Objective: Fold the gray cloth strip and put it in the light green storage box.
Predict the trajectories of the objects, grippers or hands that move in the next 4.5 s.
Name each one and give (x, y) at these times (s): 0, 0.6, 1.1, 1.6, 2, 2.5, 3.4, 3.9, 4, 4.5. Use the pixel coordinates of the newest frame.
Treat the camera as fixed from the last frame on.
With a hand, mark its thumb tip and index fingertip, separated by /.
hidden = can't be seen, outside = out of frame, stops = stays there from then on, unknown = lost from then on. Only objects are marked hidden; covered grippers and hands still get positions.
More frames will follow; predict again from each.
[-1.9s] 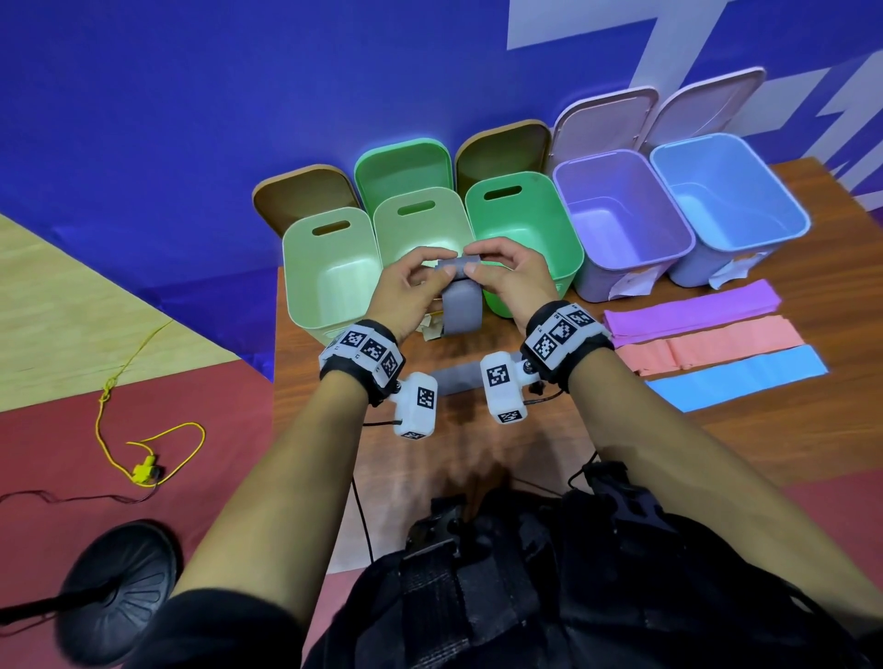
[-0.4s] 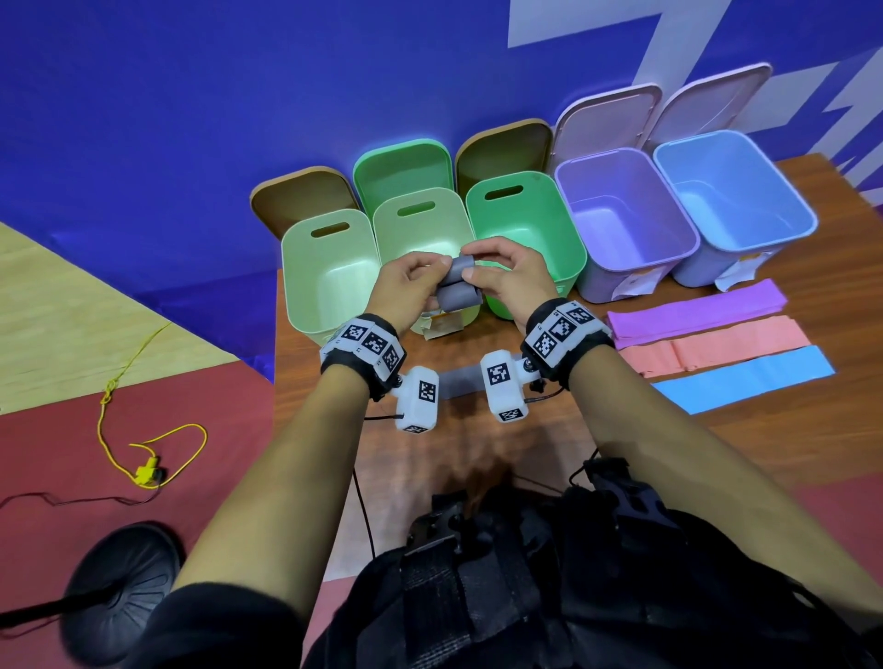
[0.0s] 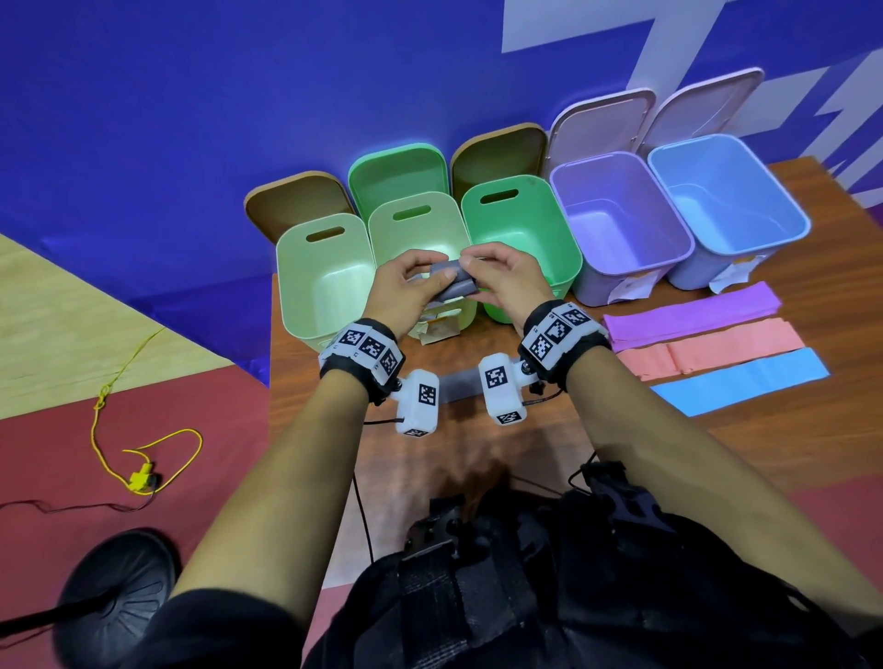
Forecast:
gray cloth strip: (454, 280) (451, 269) (451, 264) (442, 270) (429, 288) (429, 287) (436, 302) stops
gray cloth strip: (462, 385) (462, 385) (462, 385) (462, 385) (462, 385) (462, 385) (462, 385) (512, 367) stops
left hand: (454, 270)/(447, 263) (454, 280)/(445, 265) (445, 269)/(441, 266) (433, 273)/(435, 274) (425, 284)/(421, 286) (423, 289)/(424, 288) (427, 356)/(426, 363) (429, 391)/(435, 382) (435, 393)/(435, 382) (439, 373)/(441, 366)
right hand: (464, 263)/(463, 257) (465, 277)/(459, 253) (458, 266)/(456, 250) (451, 271)/(448, 256) (439, 284)/(436, 277) (446, 293)/(436, 284) (460, 359)/(450, 357) (454, 401)/(444, 393) (450, 405)/(443, 393) (438, 396)/(446, 381)

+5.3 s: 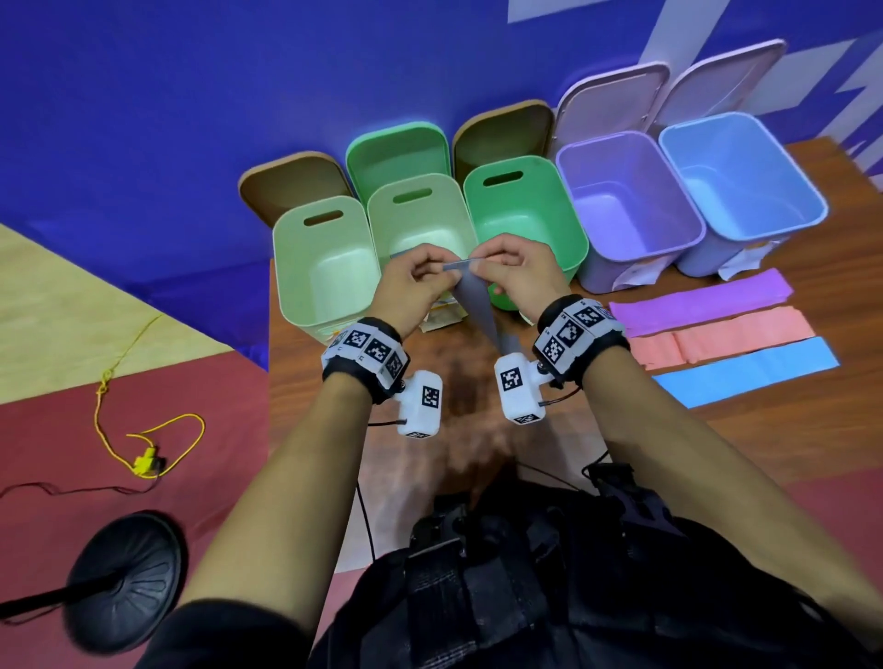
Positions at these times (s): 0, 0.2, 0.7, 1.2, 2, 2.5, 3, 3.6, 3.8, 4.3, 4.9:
gray cloth strip: (476, 301) (473, 291) (458, 301) (461, 293) (464, 298) (456, 296) (464, 299) (465, 293) (469, 301) (470, 284) (470, 290)
left hand: (453, 275)/(455, 267) (452, 263)/(454, 254) (447, 254)/(449, 246) (447, 255)/(449, 245) (447, 258)/(448, 249) (448, 257)/(447, 244) (451, 253)/(447, 248) (453, 256)/(449, 247) (451, 257)/(450, 251) (451, 256)/(451, 256) (449, 262)/(449, 249)
right hand: (475, 267)/(475, 262) (468, 255)/(467, 248) (459, 254)/(459, 243) (466, 255)/(466, 242) (460, 260)/(460, 249) (464, 256)/(462, 241) (465, 261)/(463, 246) (468, 253)/(467, 244) stops

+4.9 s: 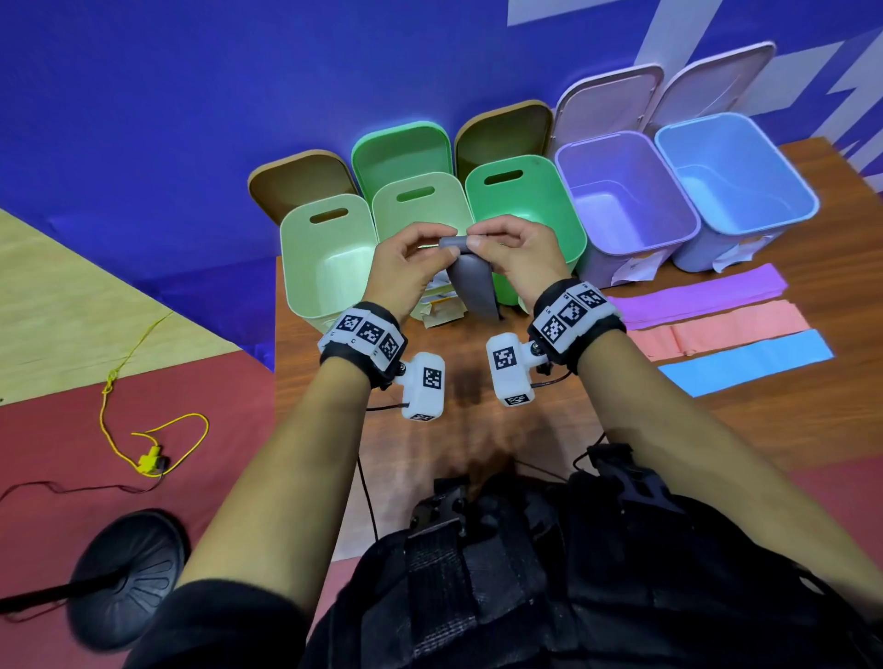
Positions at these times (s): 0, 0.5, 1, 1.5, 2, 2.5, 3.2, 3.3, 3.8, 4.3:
left hand: (451, 252)/(451, 240) (448, 243)/(448, 233) (449, 242)/(453, 240) (453, 260)/(456, 236) (452, 247)/(452, 242) (468, 284)/(469, 283) (464, 272)/(460, 280) (461, 265)/(454, 277) (467, 295)/(456, 278) (455, 268)/(434, 260)
right hand: (471, 243)/(470, 234) (467, 240)/(469, 227) (473, 242)/(474, 226) (473, 237)/(471, 235) (469, 248)/(469, 232) (475, 241)/(481, 235) (490, 269)/(477, 251) (487, 273)/(472, 255) (485, 264)/(478, 248) (486, 289)/(470, 269)

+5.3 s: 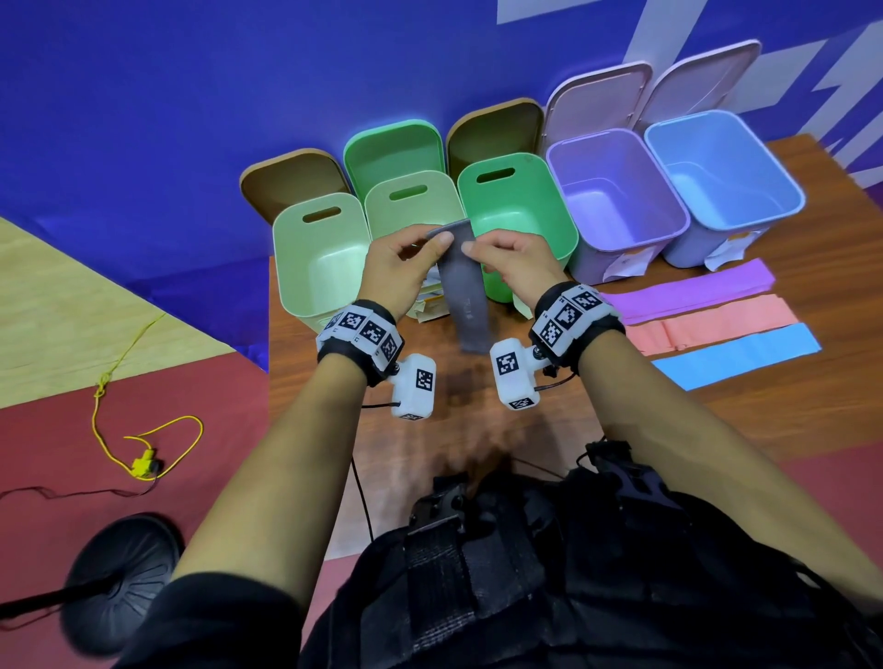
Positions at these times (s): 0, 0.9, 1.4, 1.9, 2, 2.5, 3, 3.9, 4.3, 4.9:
gray cloth strip: (464, 286) (458, 288) (465, 283) (460, 270) (462, 275) (456, 276) (459, 273) (467, 262) (456, 279) (449, 279)
right hand: (467, 244)/(469, 250) (465, 239)/(464, 229) (462, 238)/(464, 225) (454, 243)/(457, 229) (456, 248)/(458, 232) (457, 249)/(459, 230) (462, 244)/(463, 225) (467, 243)/(466, 224) (467, 239)/(463, 221) (465, 234)/(460, 221)

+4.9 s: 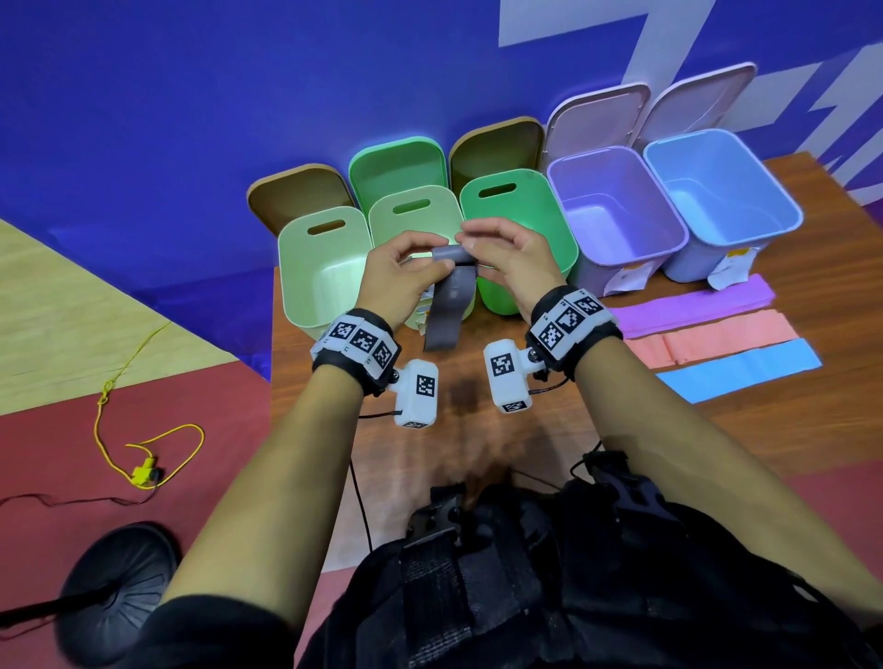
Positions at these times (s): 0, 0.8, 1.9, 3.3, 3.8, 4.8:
gray cloth strip: (450, 292) (463, 289) (460, 275) (466, 248) (462, 243) (469, 253)
left hand: (448, 267)/(444, 249) (450, 268)/(450, 247) (453, 261)/(451, 235) (443, 233)/(451, 215) (449, 246)/(447, 226) (482, 274)/(465, 237)
right hand: (466, 249)/(461, 236) (465, 252)/(464, 239) (464, 243)/(464, 238) (465, 242)/(470, 219) (466, 227)/(469, 222) (459, 231)/(475, 234)

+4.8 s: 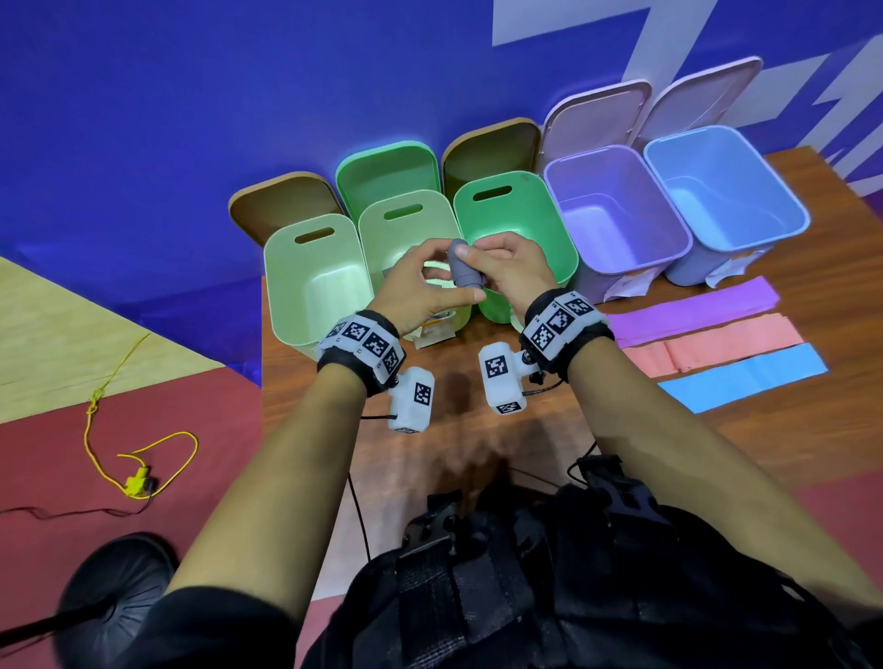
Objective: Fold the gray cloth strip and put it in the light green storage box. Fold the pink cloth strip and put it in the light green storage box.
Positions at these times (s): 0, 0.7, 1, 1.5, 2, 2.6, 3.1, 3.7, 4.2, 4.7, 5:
gray cloth strip: (465, 266) (436, 272) (423, 279) (425, 296) (431, 303) stops
purple cloth strip: (693, 312) (693, 312) (693, 312) (693, 312) (693, 312) (693, 312) (693, 312) (693, 312) (693, 312) (685, 316) (677, 326)
left hand: (480, 292)/(461, 251) (448, 292)/(431, 261) (420, 298)/(411, 276) (411, 305)/(414, 292) (418, 299)/(426, 296) (501, 317)/(515, 316) (601, 345)/(613, 346) (655, 352)/(666, 350) (669, 349)/(681, 349) (688, 335)/(691, 318) (676, 317)/(684, 292)
right hand: (454, 246)/(471, 248) (440, 270)/(447, 264) (430, 285)/(429, 281) (438, 290)/(435, 294) (444, 289)/(438, 295) (541, 302)/(533, 305) (639, 324)/(630, 329) (687, 347)/(682, 344) (684, 359)/(685, 349) (699, 316)/(703, 317) (686, 294)/(690, 306)

